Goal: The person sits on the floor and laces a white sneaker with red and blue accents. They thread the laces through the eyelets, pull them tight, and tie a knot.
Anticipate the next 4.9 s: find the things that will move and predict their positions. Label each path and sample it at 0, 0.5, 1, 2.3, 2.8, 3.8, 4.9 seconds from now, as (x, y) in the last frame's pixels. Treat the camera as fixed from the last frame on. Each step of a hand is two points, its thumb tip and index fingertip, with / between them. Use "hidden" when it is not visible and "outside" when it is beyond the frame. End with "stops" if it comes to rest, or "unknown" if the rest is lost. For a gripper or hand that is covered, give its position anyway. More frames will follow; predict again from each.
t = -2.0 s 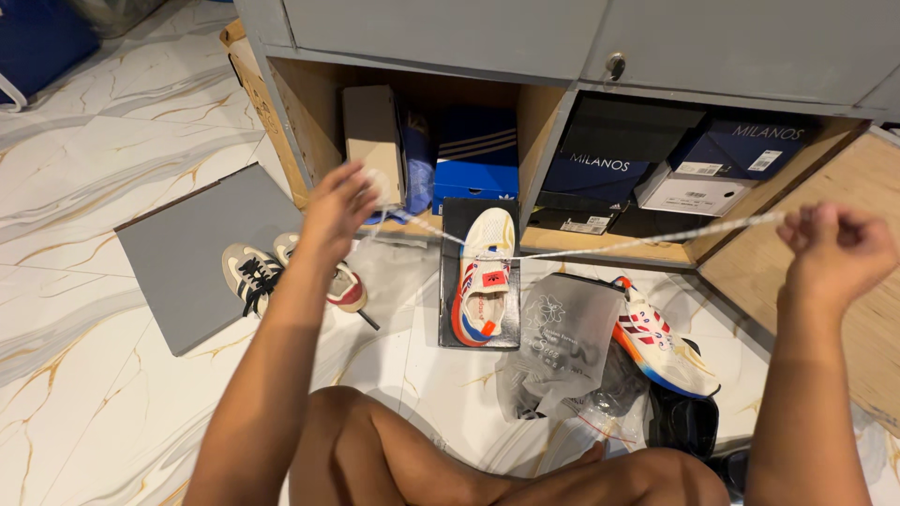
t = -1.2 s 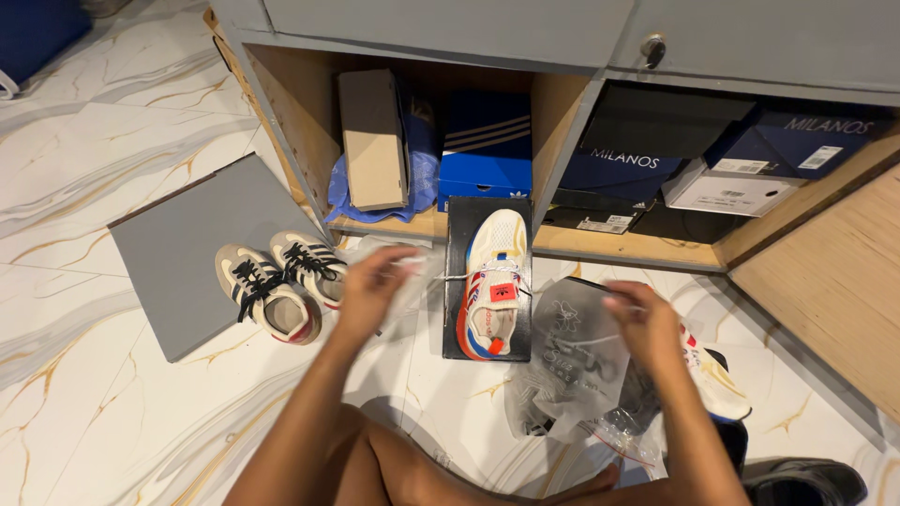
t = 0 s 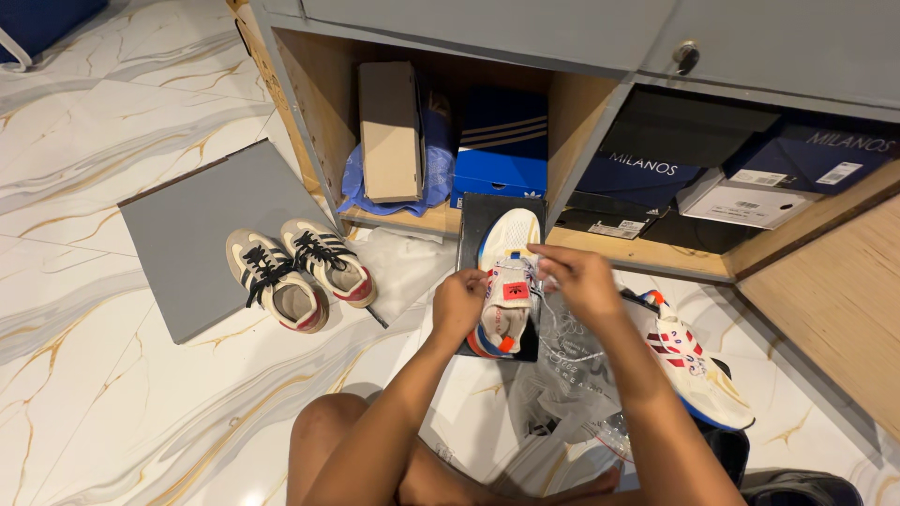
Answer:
white sneaker with red and blue accents: (506, 282) (502, 281) (502, 284) (501, 280) (507, 287) (519, 275) (518, 309)
white shoelace: (546, 298) (498, 269) (495, 275) (492, 271) (421, 299) (537, 295) (576, 289)
left hand: (484, 282)/(484, 279) (492, 274)/(489, 277) (490, 271)/(487, 280) (473, 280)/(469, 274) (265, 333)/(244, 328) (547, 322)/(551, 305) (556, 287)/(570, 247)
right hand: (544, 261)/(534, 247) (509, 265)/(508, 263) (506, 270)/(505, 268) (510, 315)/(536, 276) (527, 310)/(545, 295) (560, 314)/(558, 315) (602, 281)/(600, 275)

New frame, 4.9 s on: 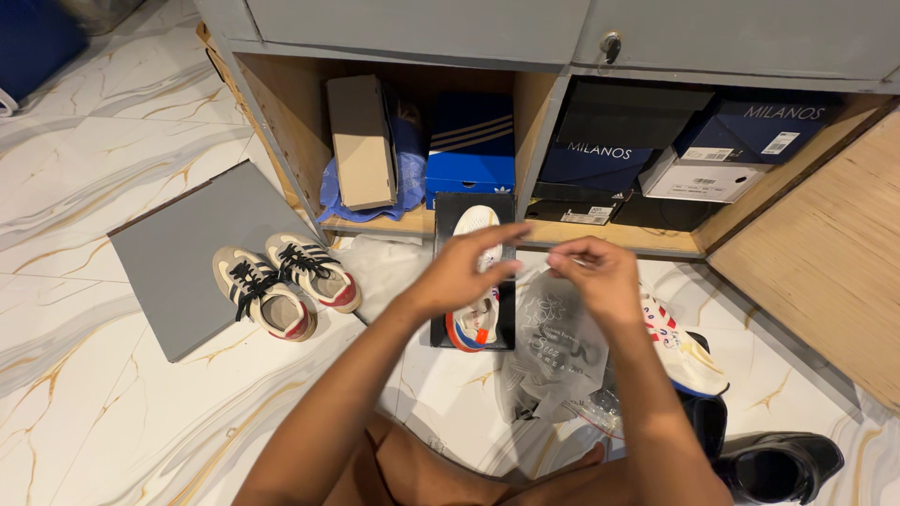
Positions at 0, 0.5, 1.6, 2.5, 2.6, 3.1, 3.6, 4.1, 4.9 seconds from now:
white sneaker with red and blue accents: (475, 285) (477, 273) (480, 276) (485, 281) (487, 280) (486, 277) (478, 265) (486, 268) (486, 266)
white shoelace: (532, 264) (495, 259) (495, 269) (548, 293) (552, 295) (500, 283) (489, 261) (499, 264) (593, 270)
left hand: (508, 262)/(518, 224) (475, 247)/(477, 242) (489, 272)/(489, 263) (459, 313)/(449, 288) (461, 312)/(452, 288) (477, 317)/(462, 267) (447, 298)/(447, 261) (464, 286)/(459, 267) (467, 295)/(460, 277)
right hand: (557, 256)/(557, 251) (518, 265)/(517, 259) (501, 276)/(503, 273) (768, 377)/(791, 384) (769, 385)/(802, 397) (512, 295)/(519, 279) (508, 272)/(518, 272) (517, 272)/(517, 276) (723, 321)/(729, 290)

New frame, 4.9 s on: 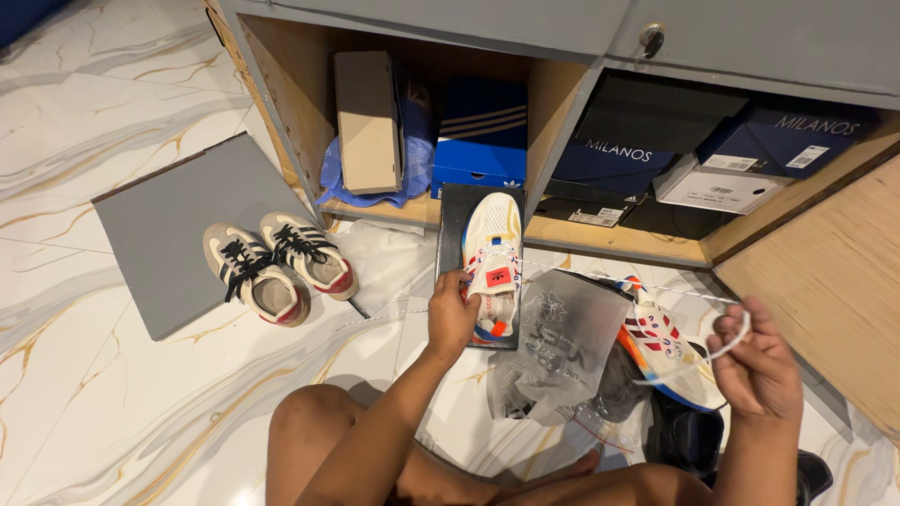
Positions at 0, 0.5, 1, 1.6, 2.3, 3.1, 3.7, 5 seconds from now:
white shoelace: (605, 278) (607, 294) (494, 268) (476, 271) (476, 272) (452, 279) (421, 280) (470, 257)
left hand: (472, 296)/(466, 276) (475, 297)/(467, 281) (474, 302)/(470, 286) (472, 301)/(468, 285) (470, 286)/(468, 272) (387, 298)/(394, 279) (252, 325)/(256, 312) (449, 262)/(450, 260)
right hand: (737, 342)/(746, 311) (862, 343)/(843, 324) (504, 278)/(516, 266) (483, 278)/(487, 274) (481, 278)/(484, 275) (516, 297)/(548, 268) (518, 287)/(524, 272) (511, 269)/(521, 240)

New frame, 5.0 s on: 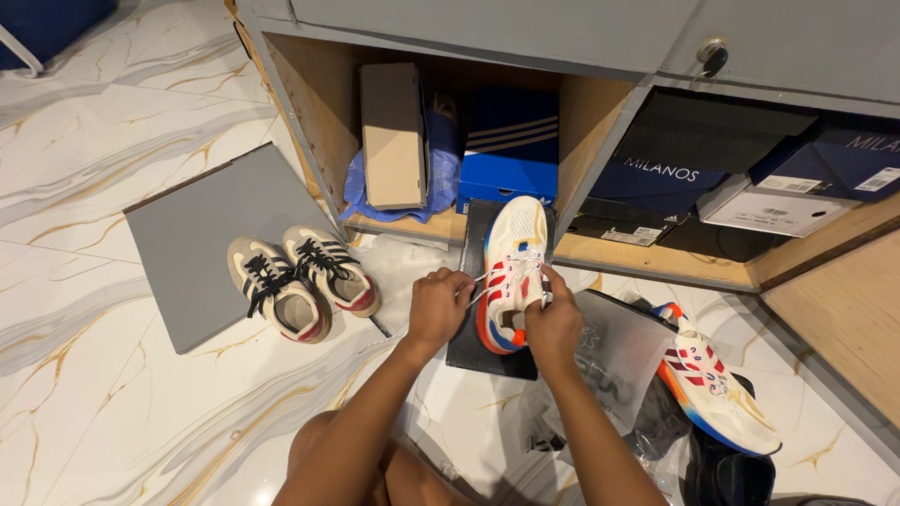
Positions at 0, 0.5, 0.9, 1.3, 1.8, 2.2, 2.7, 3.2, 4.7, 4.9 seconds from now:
white shoelace: (491, 280) (502, 269) (452, 275) (399, 290) (480, 315) (538, 283) (544, 286) (545, 288) (535, 291) (562, 299)
left hand: (469, 285)/(469, 283) (479, 283)/(477, 278) (350, 270)/(365, 277) (189, 289)/(214, 314) (453, 301)/(465, 296) (531, 282)/(530, 277) (527, 286)/(524, 282) (520, 289)/(520, 282) (495, 317)/(459, 298) (485, 311)/(451, 286)
right hand: (534, 293)/(545, 262) (537, 301)/(547, 287) (538, 300)/(547, 288) (536, 300)/(546, 288) (528, 301)/(539, 287) (529, 304)/(538, 288) (529, 302)/(538, 287) (527, 306)/(540, 290) (575, 300)/(574, 300) (655, 319)/(655, 321)

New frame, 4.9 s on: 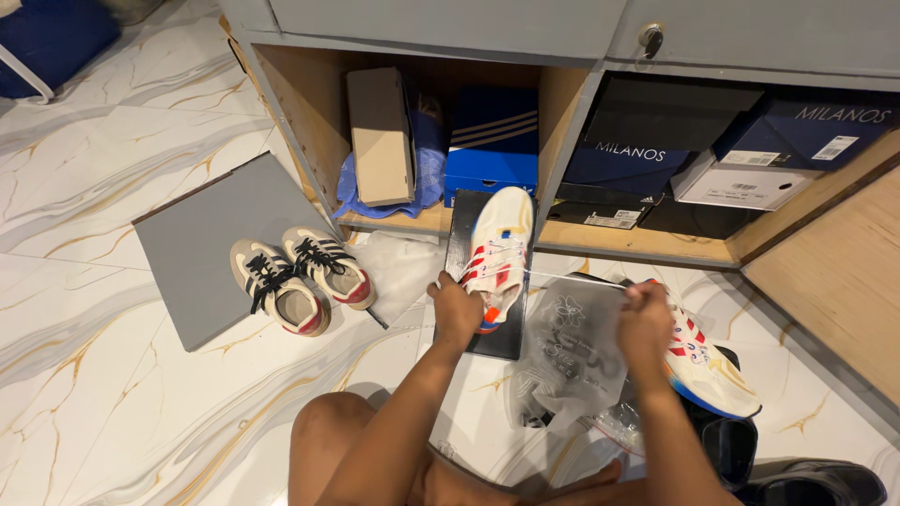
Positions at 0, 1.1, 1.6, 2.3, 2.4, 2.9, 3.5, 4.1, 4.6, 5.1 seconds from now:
white sneaker with red and blue accents: (496, 260) (473, 245) (484, 234) (492, 240) (493, 241) (492, 242) (490, 233) (488, 232) (488, 240) (492, 243)
white shoelace: (541, 274) (472, 231) (472, 231) (540, 260) (553, 265) (583, 273) (470, 246) (465, 251) (482, 239) (489, 255)
left hand: (474, 293)/(441, 271) (460, 276)/(452, 256) (455, 274)/(453, 246) (472, 261)/(462, 252) (474, 261)/(464, 253) (472, 262)/(465, 253) (474, 263)/(468, 254) (474, 268)/(467, 254) (469, 265)/(467, 254) (468, 265)/(465, 261)
right hand: (634, 292)/(635, 294) (497, 272)/(507, 237) (516, 274)/(512, 248) (634, 304)/(627, 284) (695, 315)/(683, 299) (786, 333)/(788, 320) (481, 248)/(482, 246) (476, 250)/(478, 249) (502, 250)/(505, 239) (506, 291)/(539, 279)

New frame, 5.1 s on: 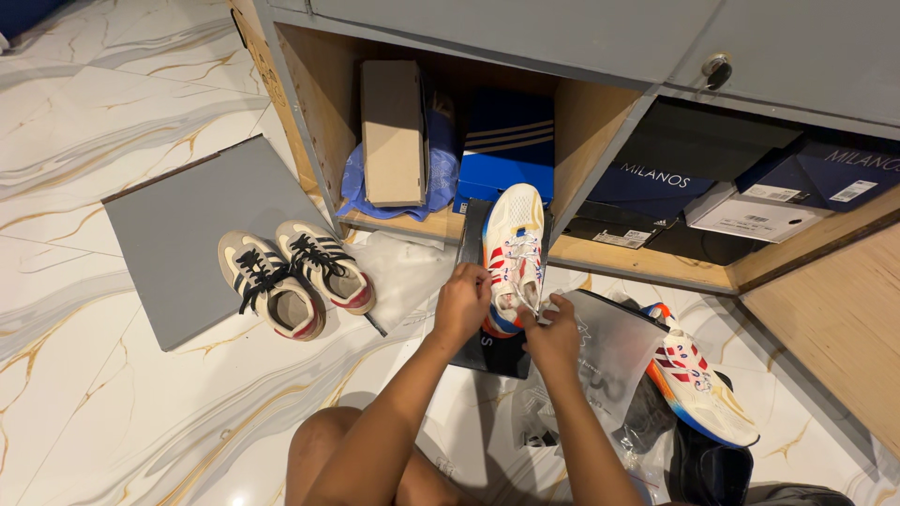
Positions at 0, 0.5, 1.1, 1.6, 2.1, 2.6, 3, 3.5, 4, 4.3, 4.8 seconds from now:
white shoelace: (513, 274) (464, 286) (461, 289) (464, 293) (461, 294) (471, 288) (514, 261) (512, 256) (511, 259) (498, 268) (485, 274)
left hand: (486, 281)/(484, 276) (344, 327)/(343, 327) (369, 345)/(371, 340) (360, 335)/(360, 336) (356, 340)/(354, 339) (372, 324)/(365, 320) (503, 300)/(492, 266) (480, 283)/(477, 263) (491, 291)/(478, 278) (480, 281)/(474, 271) (466, 292)/(464, 284)
right hand: (523, 310)/(555, 299) (530, 299)/(555, 293) (513, 289)/(526, 273) (514, 298)/(516, 282) (518, 298)/(537, 259) (541, 290)/(547, 282) (530, 292)/(543, 275) (534, 293)/(541, 275) (534, 294)/(543, 272) (529, 291)/(541, 270) (517, 293)/(538, 279)

